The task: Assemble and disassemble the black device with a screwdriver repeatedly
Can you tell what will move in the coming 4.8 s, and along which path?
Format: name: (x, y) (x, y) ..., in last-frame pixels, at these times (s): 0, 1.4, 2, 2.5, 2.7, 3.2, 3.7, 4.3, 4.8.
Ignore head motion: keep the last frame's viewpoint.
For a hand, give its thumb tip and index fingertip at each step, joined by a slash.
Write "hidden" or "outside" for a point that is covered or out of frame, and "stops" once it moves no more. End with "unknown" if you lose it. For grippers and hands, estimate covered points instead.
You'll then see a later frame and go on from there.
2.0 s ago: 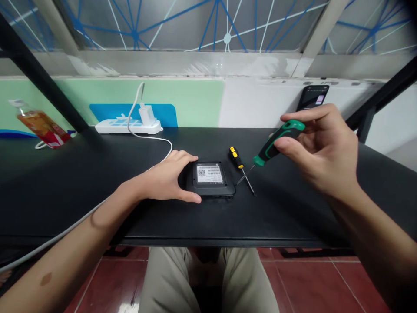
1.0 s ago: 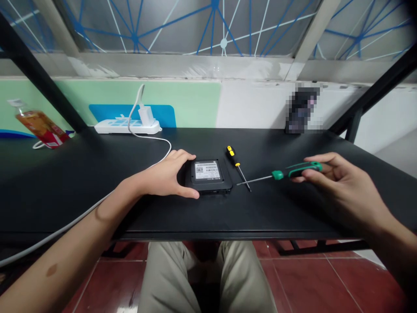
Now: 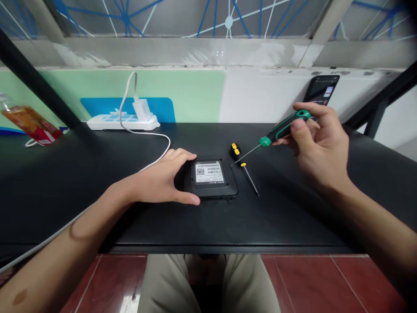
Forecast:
green-handled screwdriver: (272, 136) (268, 131) (276, 140) (283, 147) (285, 150) (288, 156) (284, 166) (284, 176) (276, 135)
right hand: (290, 121)/(295, 107) (268, 122)/(281, 101) (293, 130)/(303, 115) (305, 139)/(309, 123) (303, 140)/(307, 122) (309, 146)/(311, 129) (300, 159)/(302, 149) (300, 177)/(296, 167) (290, 122)/(289, 113)

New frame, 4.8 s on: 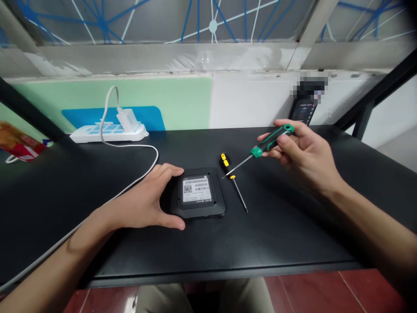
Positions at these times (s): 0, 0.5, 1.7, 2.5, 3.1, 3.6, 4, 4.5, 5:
green-handled screwdriver: (263, 148) (262, 155) (256, 152) (257, 189) (271, 173) (265, 173) stops
right hand: (275, 136)/(275, 125) (275, 149)/(278, 135) (262, 159)/(271, 141) (272, 199)/(265, 187) (276, 187)/(284, 184) (274, 177)/(281, 176) (212, 165)/(216, 164) (206, 169)/(213, 172) (203, 160)/(214, 171)

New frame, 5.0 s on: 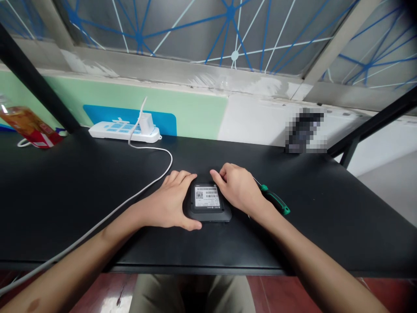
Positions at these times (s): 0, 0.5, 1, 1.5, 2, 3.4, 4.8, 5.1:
right hand: (213, 171)/(221, 181) (213, 165)/(222, 181) (213, 165)/(222, 182) (212, 168)/(222, 182) (219, 221)/(214, 180) (226, 229)/(219, 174) (218, 172)/(225, 185) (217, 172)/(223, 184)

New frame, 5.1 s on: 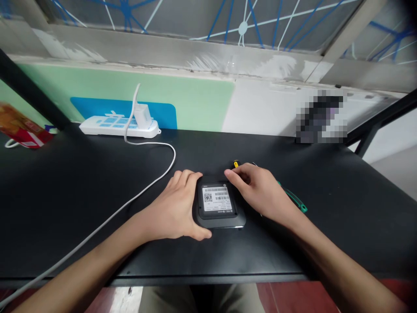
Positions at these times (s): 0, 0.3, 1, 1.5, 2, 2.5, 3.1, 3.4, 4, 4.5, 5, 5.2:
yellow and black screwdriver: (236, 164) (236, 164) (236, 164) (242, 166) (259, 169) stops
left hand: (205, 234)/(204, 180) (207, 235)/(202, 176) (207, 236)/(205, 181) (205, 234)/(204, 179) (205, 233)/(206, 171) (205, 233)/(206, 180) (205, 232)/(206, 177) (205, 233)/(205, 177) (206, 236)/(204, 179) (206, 234)/(205, 177) stops
right hand: (225, 170)/(231, 181) (227, 174)/(233, 188) (223, 171)/(234, 183) (234, 231)/(220, 173) (232, 222)/(224, 169) (236, 232)/(222, 173) (234, 229)/(219, 170) (234, 231)/(220, 168) (223, 180)/(228, 180) (239, 235)/(225, 175) (239, 235)/(226, 176) (239, 238)/(225, 178)

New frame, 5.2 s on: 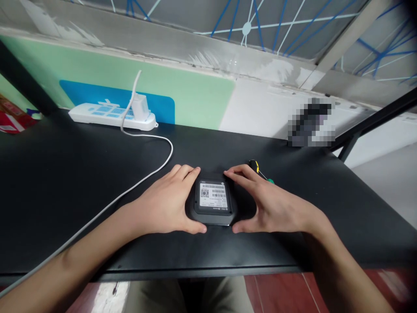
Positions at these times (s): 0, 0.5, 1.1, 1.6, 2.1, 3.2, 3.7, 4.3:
black device cover with white label: (213, 198) (212, 197) (212, 195) (210, 196) (210, 195) (211, 192) (208, 191) (210, 188)
left hand: (205, 229)/(204, 171) (203, 231)/(202, 175) (204, 228)/(204, 170) (202, 236)/(204, 175) (186, 220)/(201, 174) (187, 220)/(196, 173) (196, 220)/(196, 170) (194, 217)/(199, 162)
right hand: (234, 232)/(222, 174) (234, 227)/(224, 168) (232, 227)/(222, 168) (232, 227)/(224, 167) (231, 225)/(224, 168) (229, 222)/(223, 164) (228, 222)/(224, 161) (224, 230)/(221, 159)

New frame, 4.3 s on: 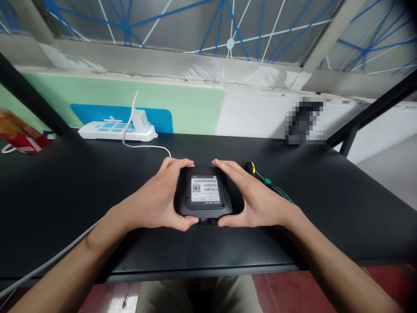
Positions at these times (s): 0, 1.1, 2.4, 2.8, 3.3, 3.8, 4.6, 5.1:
black device cover with white label: (205, 190) (223, 176) (221, 180) (219, 169) (220, 161) (222, 158) (218, 165) (221, 164)
black device base with green circuit board: (206, 221) (188, 203) (183, 206) stops
left hand: (192, 219)/(194, 167) (175, 227)/(189, 173) (217, 207)/(225, 157) (215, 194)/(218, 144) (224, 188)/(218, 137) (229, 186)/(218, 126) (214, 188)/(211, 134) (214, 182)/(210, 135)
right hand: (221, 230)/(214, 162) (232, 203)/(231, 149) (228, 209)/(225, 154) (229, 208)/(245, 136) (222, 201)/(234, 136) (221, 199)/(237, 133) (223, 195)/(231, 139) (228, 188)/(237, 138)

